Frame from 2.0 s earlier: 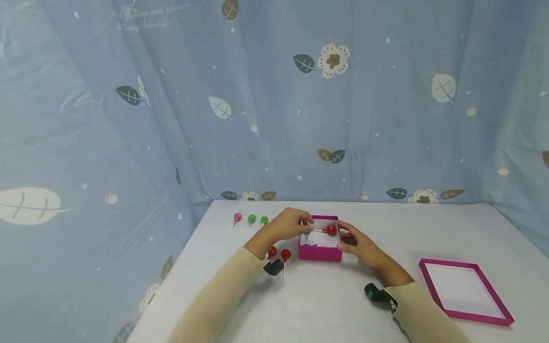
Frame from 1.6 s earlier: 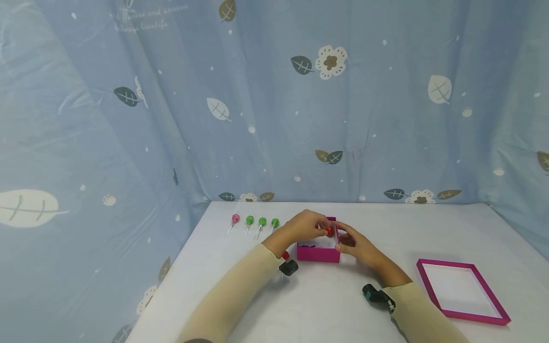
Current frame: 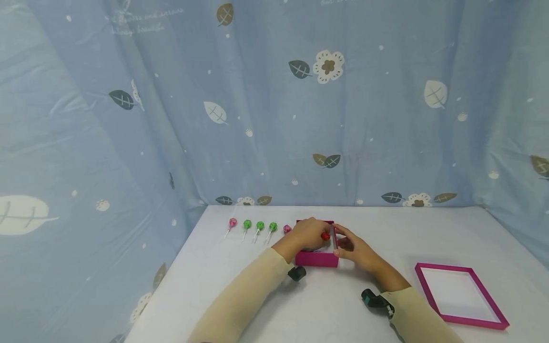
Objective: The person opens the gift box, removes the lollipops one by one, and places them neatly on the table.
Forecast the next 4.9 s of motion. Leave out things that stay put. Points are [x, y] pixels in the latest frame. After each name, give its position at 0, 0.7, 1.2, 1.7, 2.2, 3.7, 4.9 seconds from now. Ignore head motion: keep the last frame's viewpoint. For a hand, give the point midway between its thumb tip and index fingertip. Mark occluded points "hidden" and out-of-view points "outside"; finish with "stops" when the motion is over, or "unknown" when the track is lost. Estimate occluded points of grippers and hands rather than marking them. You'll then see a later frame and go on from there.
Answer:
red lollipop: [325, 235] [321, 228] [308, 222] [288, 225] [267, 232] [251, 250] hidden
left hand: [327, 241] [322, 231] [308, 227] [288, 229] [268, 236] [249, 255] [303, 239]

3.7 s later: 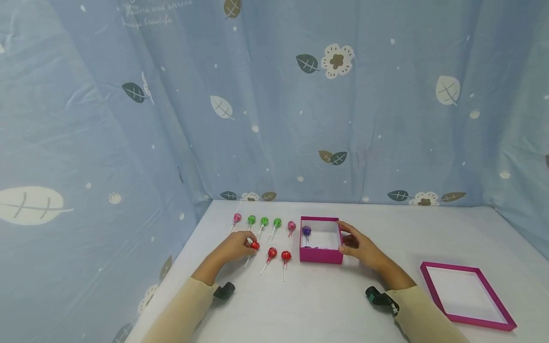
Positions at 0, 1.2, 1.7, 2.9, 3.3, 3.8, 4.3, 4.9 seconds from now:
purple lollipop: [309, 247] [309, 247] hidden hidden hidden hidden hidden [326, 238]
left hand: [254, 250] [308, 236] [323, 251] [322, 249] [323, 249] [318, 251] [325, 251] [327, 245]

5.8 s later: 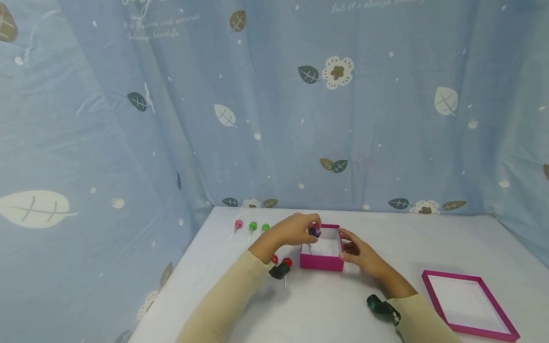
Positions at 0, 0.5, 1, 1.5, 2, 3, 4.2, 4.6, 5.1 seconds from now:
purple lollipop: [315, 231] [300, 231] [275, 231] [255, 235] [243, 242] [242, 246] hidden [243, 248] [243, 248]
left hand: [318, 238] [303, 237] [278, 236] [257, 241] [245, 247] [244, 252] [300, 232] [312, 231] [313, 236]

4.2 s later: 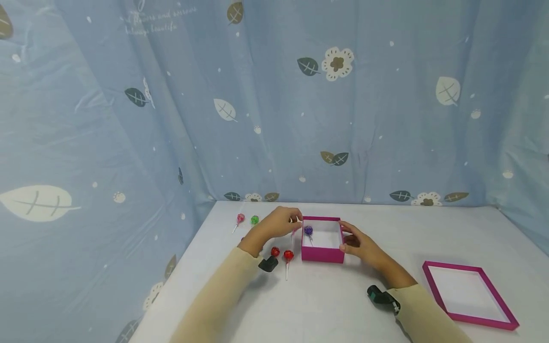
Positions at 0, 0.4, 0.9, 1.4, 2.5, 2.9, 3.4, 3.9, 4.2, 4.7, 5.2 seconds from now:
purple lollipop: [308, 231] [308, 231] hidden hidden [314, 223] [306, 216] [286, 208] [257, 213] [241, 220] [230, 232] [228, 236]
left hand: [301, 226] [313, 225] [313, 229] [316, 239] [317, 228] [309, 220] [289, 210] [257, 215] [241, 223] [229, 236] [227, 240]

